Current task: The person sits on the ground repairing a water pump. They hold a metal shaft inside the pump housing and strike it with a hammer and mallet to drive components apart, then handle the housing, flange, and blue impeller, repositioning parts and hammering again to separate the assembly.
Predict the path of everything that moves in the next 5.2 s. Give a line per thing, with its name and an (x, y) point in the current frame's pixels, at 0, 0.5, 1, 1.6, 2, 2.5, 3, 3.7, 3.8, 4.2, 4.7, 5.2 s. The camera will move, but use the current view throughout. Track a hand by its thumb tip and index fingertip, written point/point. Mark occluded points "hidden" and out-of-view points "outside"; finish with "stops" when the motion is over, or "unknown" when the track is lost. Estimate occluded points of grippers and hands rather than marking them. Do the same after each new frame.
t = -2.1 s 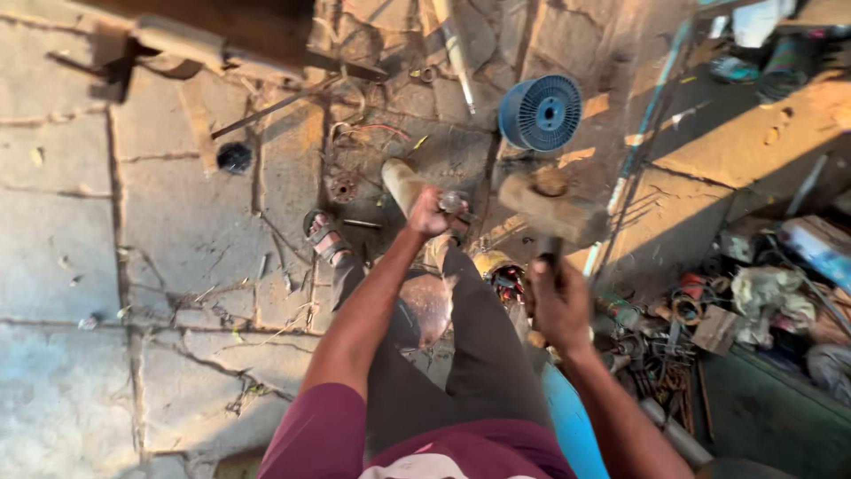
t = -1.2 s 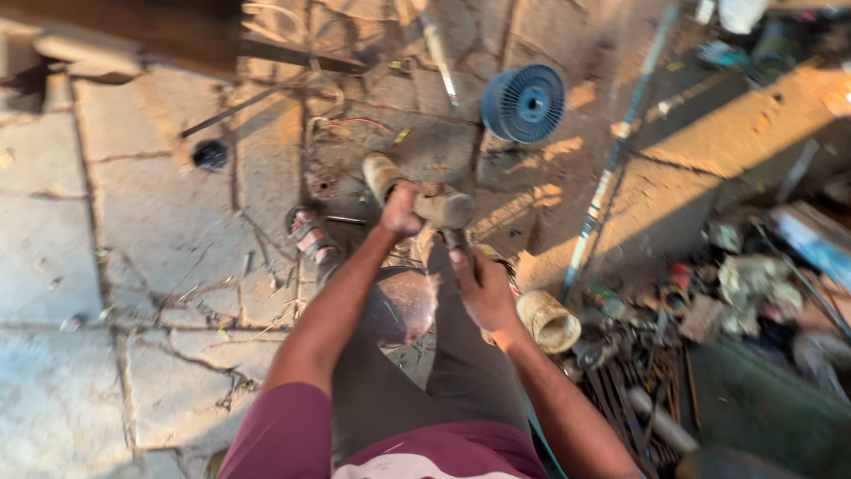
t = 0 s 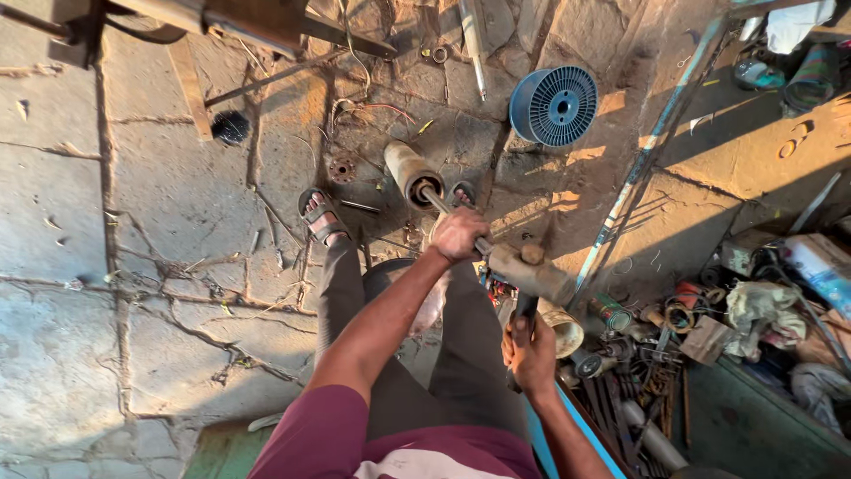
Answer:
sledge hammer with wooden handle: (528, 293) (581, 319) (536, 305) (510, 295) (685, 391) (523, 296) (522, 234) (466, 170) (465, 186) (495, 192) (472, 195) (468, 198)
steel drift rod: (456, 222) (460, 221) (454, 224) (461, 221) (461, 220) (456, 220) (394, 239) (371, 174) (388, 165) (346, 142) (301, 108) (332, 109)
left hand: (487, 244)/(493, 236) (489, 240)/(491, 238) (487, 236)/(489, 234) (490, 240)/(491, 236) (493, 237)/(488, 229) (485, 238)/(484, 225) (397, 209)/(392, 215) (384, 175)/(387, 153) (384, 177)/(390, 156) (358, 153)/(359, 157) (316, 104)/(285, 102) (343, 110)/(338, 113)
right hand: (523, 321)/(513, 330) (562, 340)/(567, 345) (521, 325)/(518, 336) (498, 308)/(502, 324) (601, 358)/(606, 359) (508, 326)/(506, 327) (517, 245)/(506, 267) (467, 159)/(457, 180) (470, 167)/(458, 187) (494, 177)/(485, 199) (471, 199)/(464, 205) (465, 195)/(463, 204)

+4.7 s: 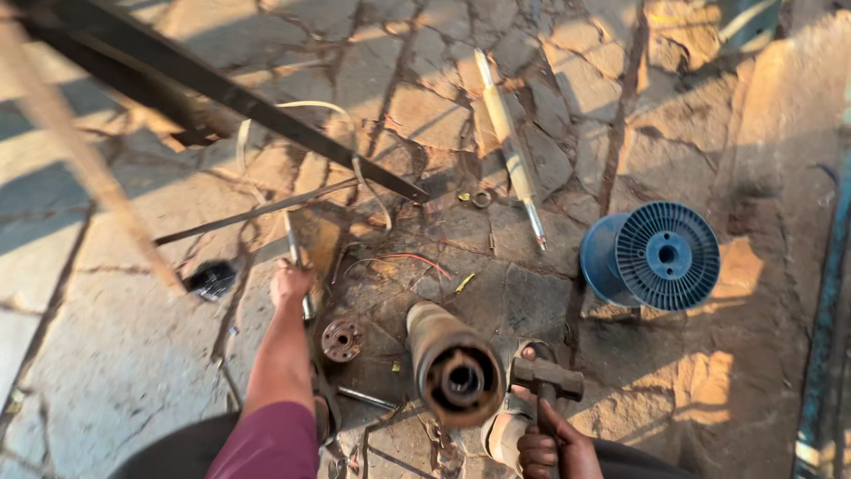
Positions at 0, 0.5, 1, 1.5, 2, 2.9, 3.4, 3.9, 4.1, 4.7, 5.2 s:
sledge hammer with wooden handle: (547, 395) (546, 406) (556, 380) (572, 382) (566, 371) (592, 389) outside outside outside hidden (715, 412)
steel drift rod: (298, 263) (327, 259) (427, 316) (489, 290) (319, 327) (433, 353) (448, 340) (462, 326) (481, 321) (497, 291) (493, 333)
left hand: (317, 258)/(279, 257) (342, 261)/(336, 265) (514, 322)/(471, 365) (544, 323)/(502, 341) (380, 341)/(320, 279) (459, 333)/(461, 329) (504, 308)/(497, 335) (527, 299)/(500, 323) (550, 299)/(522, 329) (555, 280)/(530, 312) (547, 298)/(535, 316)
right hand: (546, 402)/(535, 413) (540, 400)/(537, 417) (551, 364)/(558, 395) (565, 355)/(570, 387) (559, 351)/(569, 385) (588, 358)/(590, 396) outside outside outside unknown

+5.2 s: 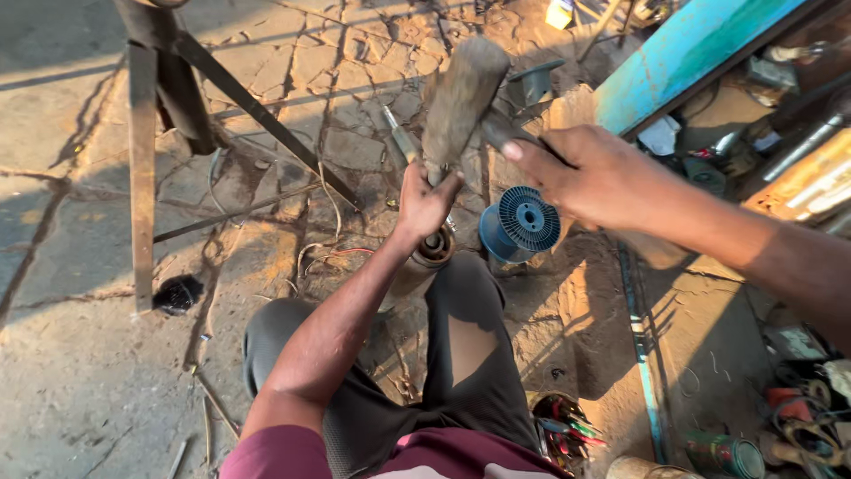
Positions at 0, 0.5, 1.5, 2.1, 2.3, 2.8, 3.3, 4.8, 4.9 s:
sledge hammer with wooden handle: (495, 126) hidden hidden hidden (511, 179) (609, 222) hidden hidden hidden
steel drift rod: (433, 200) (435, 186) (446, 196) (450, 191) (459, 234) (431, 187) (333, 290) (354, 328) (354, 329)
cylindrical steel pump housing: (415, 270) (415, 270) (415, 270) (415, 270) (415, 270) (415, 270) (415, 270) (469, 272) (475, 277)
left hand: (454, 171)/(451, 186) (458, 172)/(448, 195) (464, 181)/(452, 198) (466, 178)/(458, 192) (478, 200)/(463, 198) (389, 164)/(382, 172) (305, 271)/(296, 286) (362, 326)/(364, 331) (371, 324)/(374, 328)
right hand: (520, 161)/(556, 198) (580, 79)/(609, 137) (587, 120)/(603, 149) (594, 85)/(625, 139) (511, 196)/(565, 235) (610, 243)/(602, 268) (475, 320)/(481, 329) (535, 236)/(536, 225) (550, 242)/(546, 231)

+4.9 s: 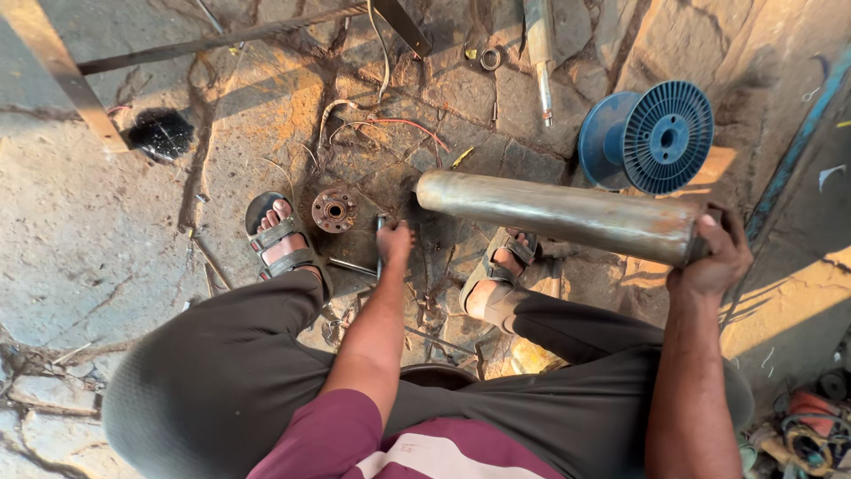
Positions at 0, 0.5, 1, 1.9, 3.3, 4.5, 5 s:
cylindrical steel pump housing: (558, 216) (558, 231) (557, 221) (481, 256) (506, 209) (495, 236) (495, 236)
small metal bushing: hidden (409, 184) (360, 157) (377, 145) stops
left hand: (404, 215)/(408, 219) (414, 208)/(418, 184) (386, 160)/(372, 146) (425, 202)/(464, 204) (485, 220)/(471, 159) (373, 201)/(362, 192) (382, 200)/(372, 192)
right hand: (705, 224)/(707, 200) (711, 242)/(703, 226) (704, 232)/(699, 214) (585, 244)/(565, 237) (467, 244)/(539, 169) (511, 212)/(511, 203) (742, 331)/(774, 306)

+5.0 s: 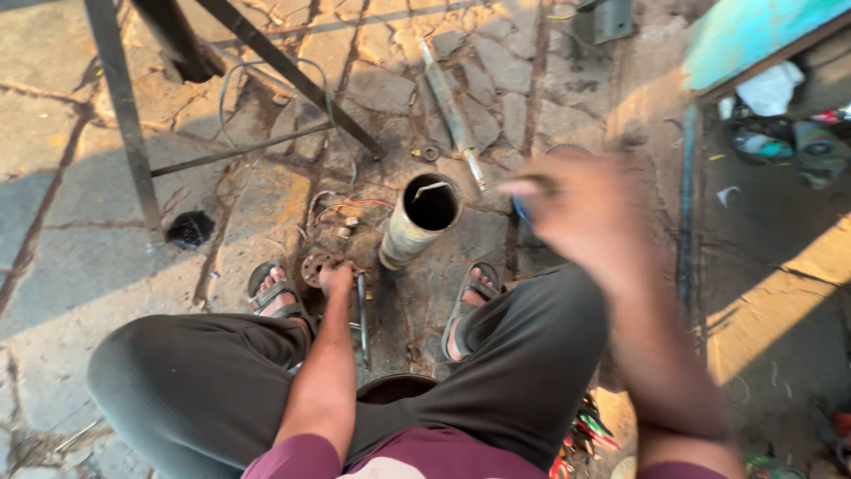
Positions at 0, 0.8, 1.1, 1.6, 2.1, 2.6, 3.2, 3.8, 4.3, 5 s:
rusty round flange with holes: (319, 269) (319, 269) (319, 269) (319, 269) (319, 269) (318, 268) (309, 177) (411, 188) (433, 196) (434, 198)
left hand: (349, 245)/(342, 242) (305, 162)/(297, 151) (317, 156)/(311, 149) (312, 158)/(305, 148) (314, 204)/(296, 209) (338, 278)/(311, 237) (299, 202)/(309, 152) (375, 203)/(400, 146) (345, 134)/(349, 151) (327, 134)/(334, 147)
right hand: (502, 179)/(511, 161) (422, 194)/(422, 197) (394, 200)/(392, 199) (711, 141)/(722, 135) (652, 263)/(678, 270) (516, 167)/(546, 134) (505, 156)/(546, 121) (408, 214)/(437, 157) (423, 211)/(442, 178) (420, 216)/(442, 179)

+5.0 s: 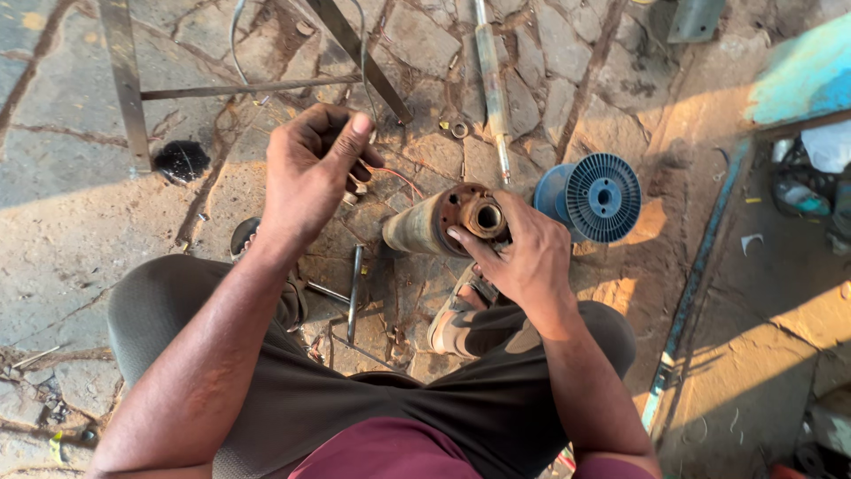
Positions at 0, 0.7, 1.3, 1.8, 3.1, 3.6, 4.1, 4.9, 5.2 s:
sledge hammer with wooden handle: hidden hidden hidden (582, 339) (743, 331) outside (588, 287) (613, 308) (566, 283)
steel drift rod: (355, 293) (355, 293) (350, 288) (349, 185) (642, 250) (594, 250) (602, 178) (662, 168) (651, 166)
left hand: (367, 119)/(370, 132) (344, 235)/(322, 238) (367, 268)/(349, 275) (338, 138)/(333, 154) (662, 208)/(623, 210) (611, 220)/(596, 216) (634, 102)/(583, 147) (679, 112)/(632, 142) (668, 108)/(612, 157)
right hand: (453, 235)/(488, 197) (355, 307)/(358, 303) (374, 320)/(380, 318) (572, 325)/(565, 332) (671, 382)/(675, 368) outside/(740, 423) (561, 332)/(546, 335) (593, 357)/(563, 351) (550, 323)/(520, 328)

